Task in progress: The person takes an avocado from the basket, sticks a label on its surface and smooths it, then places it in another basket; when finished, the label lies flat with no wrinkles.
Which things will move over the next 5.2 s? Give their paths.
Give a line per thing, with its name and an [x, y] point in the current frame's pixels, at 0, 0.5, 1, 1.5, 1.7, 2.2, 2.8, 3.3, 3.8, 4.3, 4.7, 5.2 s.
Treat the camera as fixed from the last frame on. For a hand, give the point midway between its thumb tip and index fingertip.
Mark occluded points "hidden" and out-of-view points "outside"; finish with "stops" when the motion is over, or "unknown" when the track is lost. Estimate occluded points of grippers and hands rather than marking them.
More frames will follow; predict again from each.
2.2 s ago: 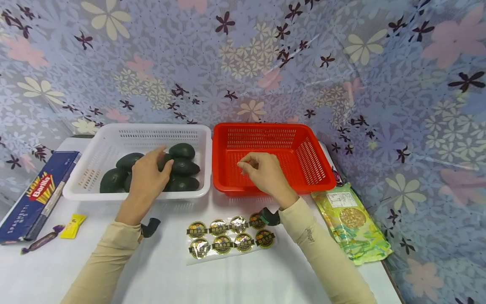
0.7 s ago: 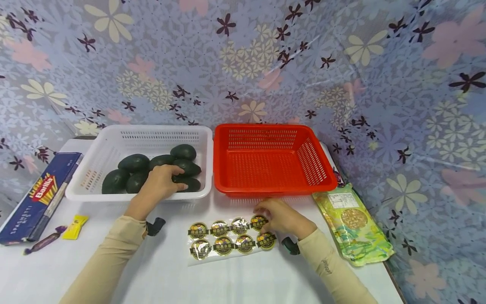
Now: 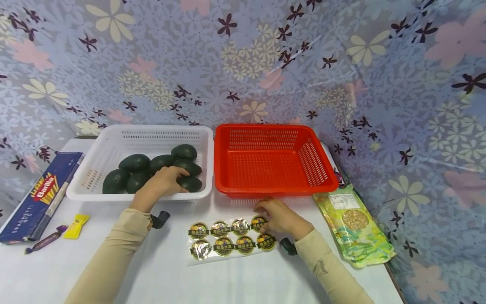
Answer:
dark green avocado: [189, 184] [190, 184] [190, 184] [190, 184] [190, 183] [189, 182] [185, 168] [184, 168] [202, 184] [215, 191] [222, 194] [221, 194]
round gold and black label: [259, 224] [259, 224] [259, 224] [259, 224] [259, 224] [259, 224] [261, 226] [265, 221] [261, 216] [248, 203] [235, 196] [231, 198]
left hand: [196, 182] [197, 182] [198, 182] [198, 183] [198, 183] [198, 182] [194, 167] [191, 167] [209, 183] [224, 190] [234, 194] [234, 193]
right hand: [263, 221] [263, 221] [264, 223] [265, 224] [264, 224] [264, 223] [267, 227] [270, 221] [265, 216] [250, 201] [239, 190] [235, 192]

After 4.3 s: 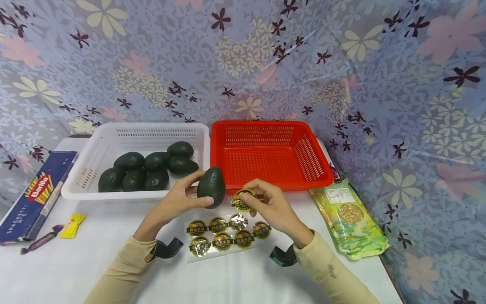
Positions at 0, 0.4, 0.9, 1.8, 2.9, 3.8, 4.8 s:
dark green avocado: [211, 187] [218, 190] [217, 190] [218, 187] [218, 189] [231, 162] [249, 149]
round gold and black label: [244, 199] [231, 192] [227, 194] [223, 191] [220, 194] [234, 167] [248, 151]
left hand: [220, 187] [230, 190] [230, 190] [229, 183] [225, 183] [221, 152] [192, 153]
right hand: [246, 196] [235, 186] [231, 188] [233, 188] [236, 191] [238, 162] [257, 149]

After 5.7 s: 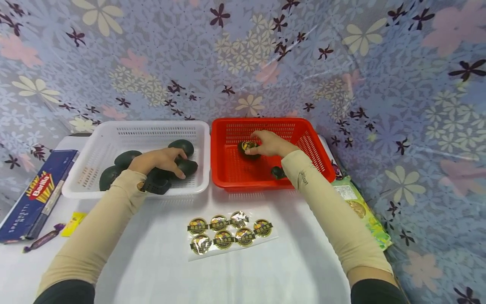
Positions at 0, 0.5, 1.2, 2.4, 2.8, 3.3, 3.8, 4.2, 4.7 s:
dark green avocado: [185, 166] [185, 166] [194, 170] [197, 171] [204, 172] [211, 178] [214, 174] stops
round gold and black label: [263, 228] [263, 228] [262, 227] [263, 229] [246, 211] [230, 187] [221, 179] stops
left hand: [192, 167] [195, 164] [203, 168] [207, 168] [216, 169] [225, 178] [225, 177] stops
right hand: [254, 145] [261, 195] [263, 227] [266, 224] [249, 207] [236, 178] [229, 170] stops

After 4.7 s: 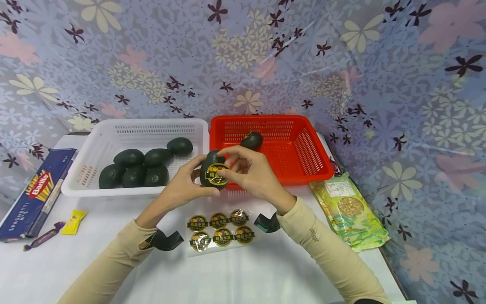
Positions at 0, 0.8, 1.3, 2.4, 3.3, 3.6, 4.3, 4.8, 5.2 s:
dark green avocado: [213, 170] [213, 171] [212, 173] [208, 173] [202, 174] [200, 174] [200, 177] [199, 179] [199, 182]
round gold and black label: [217, 175] [215, 178] [214, 180] [202, 172] [196, 173] [194, 173] [194, 175] [193, 178] [192, 180]
left hand: [227, 173] [224, 166] [224, 164] [215, 162] unknown
right hand: [225, 165] [230, 170] [228, 175] [230, 168] [228, 170] [226, 175] [226, 181] [225, 184] [225, 188]

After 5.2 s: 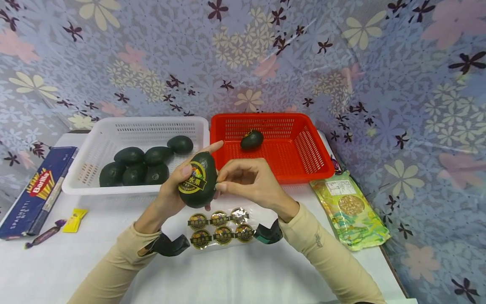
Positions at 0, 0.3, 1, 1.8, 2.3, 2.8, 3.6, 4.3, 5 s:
dark green avocado: [198, 180] [199, 182] [203, 182] [204, 173] [229, 148] [242, 160] [250, 164] stops
round gold and black label: [191, 178] [192, 180] [196, 181] [199, 169] [235, 152] hidden hidden hidden hidden
left hand: [218, 156] [220, 156] [222, 156] [222, 148] [242, 147] [252, 158] [177, 146] [167, 154] [168, 155]
right hand: [225, 186] [225, 189] [228, 190] [232, 177] [260, 164] [256, 213] [245, 215] [245, 216] [247, 219]

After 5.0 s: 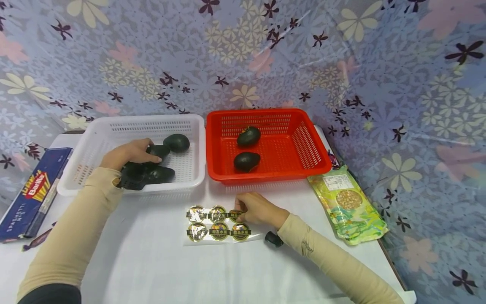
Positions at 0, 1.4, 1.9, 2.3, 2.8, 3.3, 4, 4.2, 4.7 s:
dark green avocado: [156, 153] [223, 236] [224, 245] [224, 246] [225, 245] [223, 241] [205, 181] [208, 180] [209, 179]
round gold and black label: [238, 215] [238, 207] [238, 205] [240, 204] [247, 199] [251, 206] [231, 183] [223, 182] [217, 183]
left hand: [164, 154] [225, 238] [230, 247] [230, 249] [230, 249] [232, 245] [220, 179] [224, 182] [227, 182]
right hand: [244, 217] [244, 212] [244, 210] [245, 208] [250, 202] [255, 206] [239, 177] [231, 174] [226, 174]

